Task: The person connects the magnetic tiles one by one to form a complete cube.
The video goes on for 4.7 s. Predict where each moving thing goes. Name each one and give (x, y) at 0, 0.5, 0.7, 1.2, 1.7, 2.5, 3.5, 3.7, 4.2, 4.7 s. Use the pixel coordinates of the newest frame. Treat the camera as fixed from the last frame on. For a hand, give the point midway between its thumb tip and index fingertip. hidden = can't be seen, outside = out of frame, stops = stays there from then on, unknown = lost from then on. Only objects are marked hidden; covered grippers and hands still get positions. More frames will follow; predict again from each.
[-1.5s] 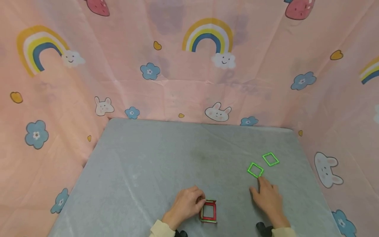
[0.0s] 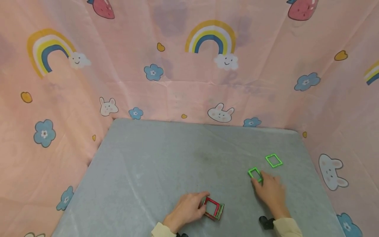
green square magnetic tile: (256, 175) (246, 183) (240, 185) (226, 190) (218, 196) (216, 201) stops
right hand: (262, 175) (252, 183) (246, 185) (232, 190) (224, 195) (222, 199) (253, 185) (263, 183) (274, 182) (275, 180)

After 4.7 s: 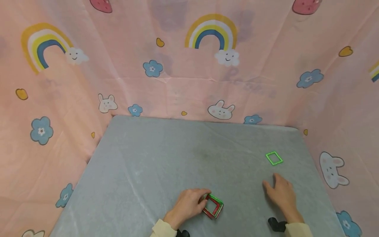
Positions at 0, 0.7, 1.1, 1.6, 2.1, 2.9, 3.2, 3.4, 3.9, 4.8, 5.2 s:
green square magnetic tile: (274, 158) (274, 158) (274, 158) (274, 158) (272, 157) (271, 162) (266, 163) (261, 164) (252, 165) (238, 173) (235, 176)
right hand: (275, 178) (276, 173) (275, 167) (278, 164) (278, 159) (276, 163) (272, 164) (268, 165) (258, 166) (244, 173) (242, 176)

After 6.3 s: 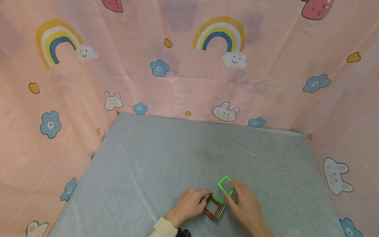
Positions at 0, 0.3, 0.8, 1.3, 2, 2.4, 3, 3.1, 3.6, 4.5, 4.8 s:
red magnetic tile cube assembly: (214, 207) (215, 207) (214, 208) (213, 208) (213, 207) (213, 207) (212, 207) (212, 208) (212, 209) (219, 208) (227, 205)
green square magnetic tile: (227, 186) (225, 188) (219, 194) (217, 196) (215, 202) (214, 204) (214, 204) (213, 204) (214, 206) (221, 206) (229, 202)
left hand: (215, 194) (215, 194) (215, 194) (215, 193) (215, 194) (215, 194) (212, 198) (212, 198) (212, 201) (214, 204) (213, 205)
right hand: (233, 187) (230, 189) (226, 194) (223, 198) (220, 204) (220, 206) (220, 205) (220, 206) (220, 208) (228, 207) (235, 203)

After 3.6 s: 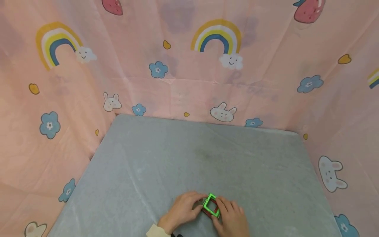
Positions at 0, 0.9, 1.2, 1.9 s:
red magnetic tile cube assembly: (211, 207) (218, 207) (225, 204) (251, 187)
green square magnetic tile: (212, 205) (220, 204) (227, 201) (255, 184)
right hand: (218, 207) (226, 205) (233, 202) (259, 186)

